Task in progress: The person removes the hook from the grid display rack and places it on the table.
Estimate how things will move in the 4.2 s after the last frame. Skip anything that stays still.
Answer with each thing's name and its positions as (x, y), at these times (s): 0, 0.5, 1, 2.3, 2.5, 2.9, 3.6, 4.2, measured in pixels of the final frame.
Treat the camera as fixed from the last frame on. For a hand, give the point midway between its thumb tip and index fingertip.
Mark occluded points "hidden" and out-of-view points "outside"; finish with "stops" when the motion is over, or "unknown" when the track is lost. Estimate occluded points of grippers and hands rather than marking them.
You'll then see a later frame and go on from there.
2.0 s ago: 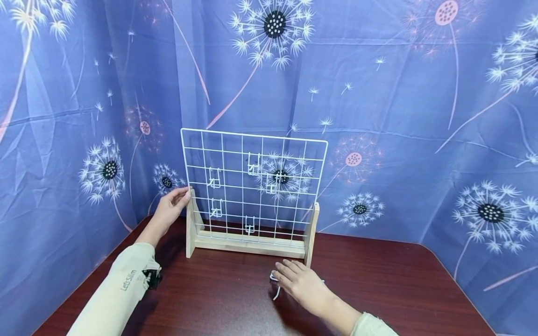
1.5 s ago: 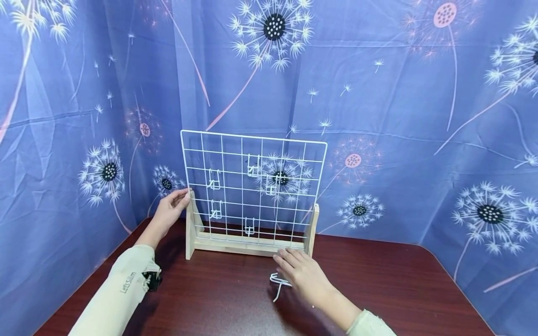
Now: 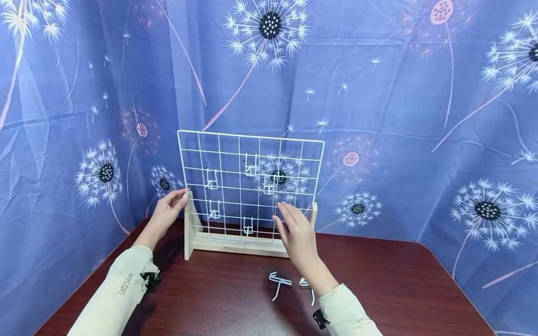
right hand: (278, 211) (278, 203) (274, 193) (270, 190) stops

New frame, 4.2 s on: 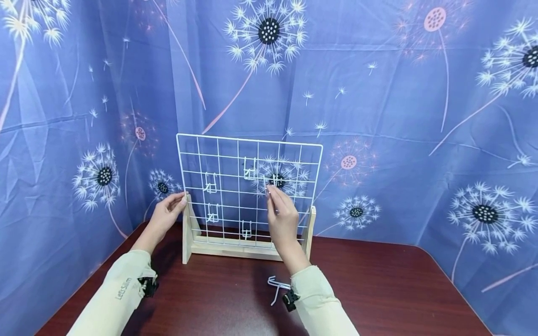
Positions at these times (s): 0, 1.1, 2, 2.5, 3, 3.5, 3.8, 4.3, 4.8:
white metal display hook: (271, 185) (269, 193) (266, 206) (264, 215) (261, 226) (257, 237) (254, 243) (252, 252) (250, 257)
right hand: (271, 190) (273, 200) (269, 212) (268, 221) (267, 234) (262, 247) (259, 252) (256, 260) (255, 266)

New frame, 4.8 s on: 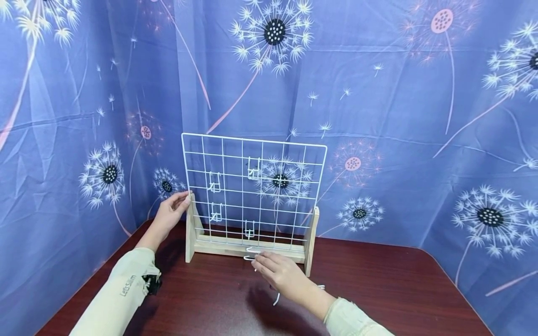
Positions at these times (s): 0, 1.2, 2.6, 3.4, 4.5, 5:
white metal display hook: (254, 257) (252, 268) (250, 277) (249, 281) stops
right hand: (258, 265) (255, 278) (255, 288) (253, 293) (253, 280) (252, 262)

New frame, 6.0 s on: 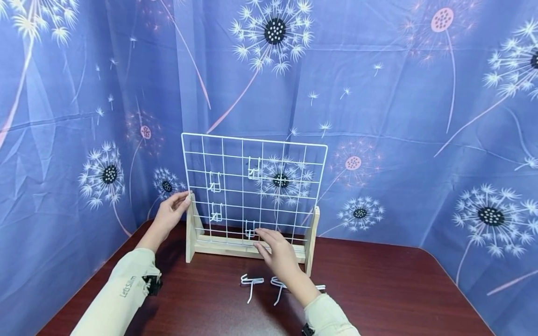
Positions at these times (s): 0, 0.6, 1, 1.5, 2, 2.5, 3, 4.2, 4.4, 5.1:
right hand: (257, 237) (254, 234) (252, 233) (254, 234) (253, 233) (253, 231) (254, 227) (253, 226) (252, 227) (247, 232)

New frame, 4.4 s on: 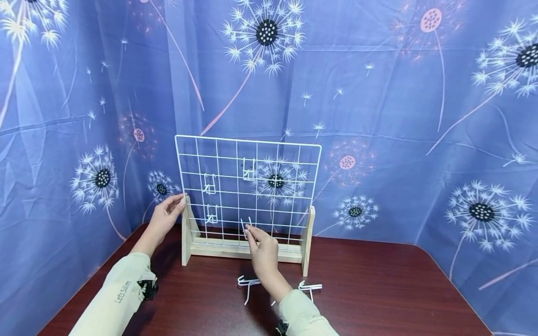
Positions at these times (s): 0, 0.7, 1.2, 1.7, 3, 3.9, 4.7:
white metal display hook: (246, 227) (241, 231) (233, 235) (230, 240) (219, 258) (215, 271) (217, 277)
right hand: (248, 228) (242, 233) (234, 240) (232, 246) (220, 267) (218, 277) (219, 287)

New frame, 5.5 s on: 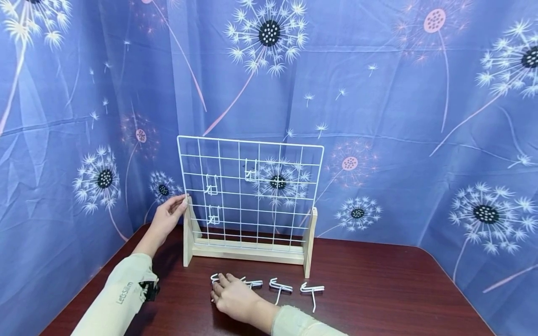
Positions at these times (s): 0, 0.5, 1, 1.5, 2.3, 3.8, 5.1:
right hand: (217, 296) (215, 297) (217, 295) (222, 276) (240, 234) (253, 180) (250, 174)

